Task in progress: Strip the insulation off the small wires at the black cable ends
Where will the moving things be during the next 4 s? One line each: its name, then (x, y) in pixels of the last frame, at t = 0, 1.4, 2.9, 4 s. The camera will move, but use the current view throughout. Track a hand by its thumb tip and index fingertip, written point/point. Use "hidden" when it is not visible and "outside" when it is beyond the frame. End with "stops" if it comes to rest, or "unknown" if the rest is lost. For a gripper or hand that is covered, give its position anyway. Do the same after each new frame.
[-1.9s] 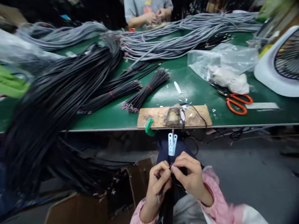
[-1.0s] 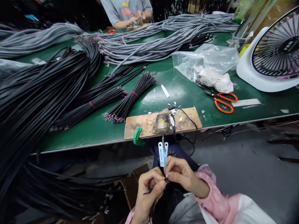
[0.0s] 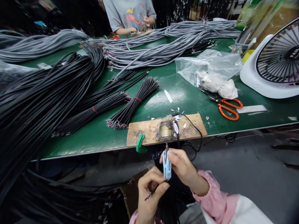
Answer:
black cable bundle with red band: (166, 199) outside (172, 223) (167, 200)
left hand: (168, 183)/(166, 188) (175, 195)/(173, 194) (173, 196)/(174, 199) (168, 182)/(167, 188)
right hand: (167, 153)/(159, 165) (160, 201)/(159, 200) (174, 190)/(174, 193) (176, 148)/(165, 166)

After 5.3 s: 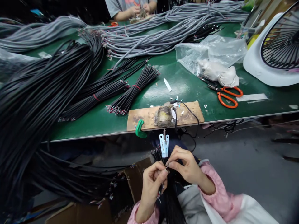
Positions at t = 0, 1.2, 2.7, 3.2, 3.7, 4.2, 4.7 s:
black cable bundle with red band: (169, 194) (169, 194) (164, 176) (166, 175) (166, 181) (168, 199) (162, 197)
left hand: (166, 168)/(165, 177) (162, 166)/(163, 180) (165, 160)/(165, 166) (166, 159)/(167, 166) (164, 166)/(166, 173) (161, 172)/(162, 186) (143, 175)/(148, 185)
right hand: (168, 164)/(166, 167) (169, 165)/(165, 168) (163, 135)/(158, 149) (165, 135)/(157, 150) (168, 154)/(163, 163) (164, 174)/(164, 177) (173, 181)/(173, 183)

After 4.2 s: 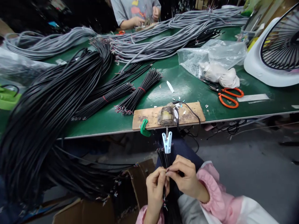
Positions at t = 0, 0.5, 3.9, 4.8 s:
black cable bundle with red band: (170, 194) (165, 192) (159, 187) (161, 182)
left hand: (163, 169)/(165, 183) (147, 171)/(151, 181) (158, 171)/(155, 175) (161, 172)/(163, 172)
right hand: (167, 170)/(166, 174) (175, 180)/(176, 182) (161, 174)/(165, 209) (168, 182)/(165, 179)

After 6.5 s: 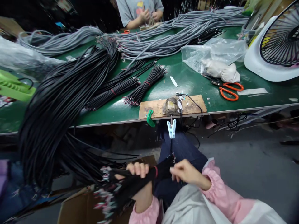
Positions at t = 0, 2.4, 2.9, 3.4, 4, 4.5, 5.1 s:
black cable bundle with red band: (113, 91) (104, 89) (97, 96) (29, 89) (158, 156) (161, 162) (165, 158)

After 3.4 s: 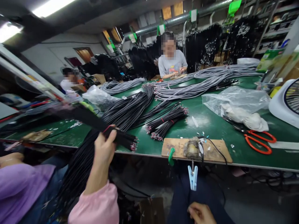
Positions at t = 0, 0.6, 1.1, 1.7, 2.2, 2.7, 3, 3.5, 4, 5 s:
black cable bundle with red band: (104, 128) (173, 209) (176, 220) (182, 215) (182, 214) (181, 214) (182, 217) (181, 220) stops
left hand: (114, 130)/(115, 126) (178, 202)/(177, 194) (186, 208)/(181, 206) (190, 209)/(187, 215) (188, 210)/(187, 219) (189, 212)/(185, 214) (190, 216)/(188, 217) (189, 219)/(186, 220) (190, 220)/(187, 221) (190, 216)/(189, 219)
right hand: (185, 205)/(187, 216) outside outside (195, 202)/(194, 212) (196, 202)/(190, 204) (195, 206)/(192, 209) (194, 209)/(192, 211) (194, 214)/(191, 210) (194, 211)/(193, 215) (193, 209)/(191, 216)

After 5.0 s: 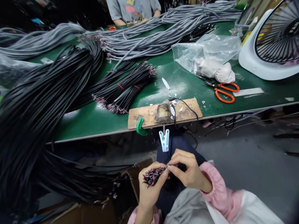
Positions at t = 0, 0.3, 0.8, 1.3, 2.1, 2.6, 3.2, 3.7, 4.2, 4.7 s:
black cable bundle with red band: (158, 177) (157, 174) (154, 174) (156, 170) (156, 171) (155, 172) (153, 173) (150, 173) (145, 165) (149, 161)
left hand: (167, 169)/(166, 171) (165, 165)/(165, 168) (164, 174)/(165, 174) (166, 169)/(167, 171) (167, 166)/(166, 170) (165, 169)/(165, 170) (163, 171)/(164, 173) (163, 170)/(163, 171) (161, 157)/(160, 161) (166, 154)/(164, 158)
right hand: (168, 166)/(167, 170) (169, 162)/(166, 166) (165, 173)/(163, 173) (167, 167)/(165, 169) (168, 160)/(167, 167) (166, 165)/(167, 169) (166, 167)/(163, 166) (169, 154)/(167, 158) (166, 133)/(156, 143) (166, 133)/(158, 145)

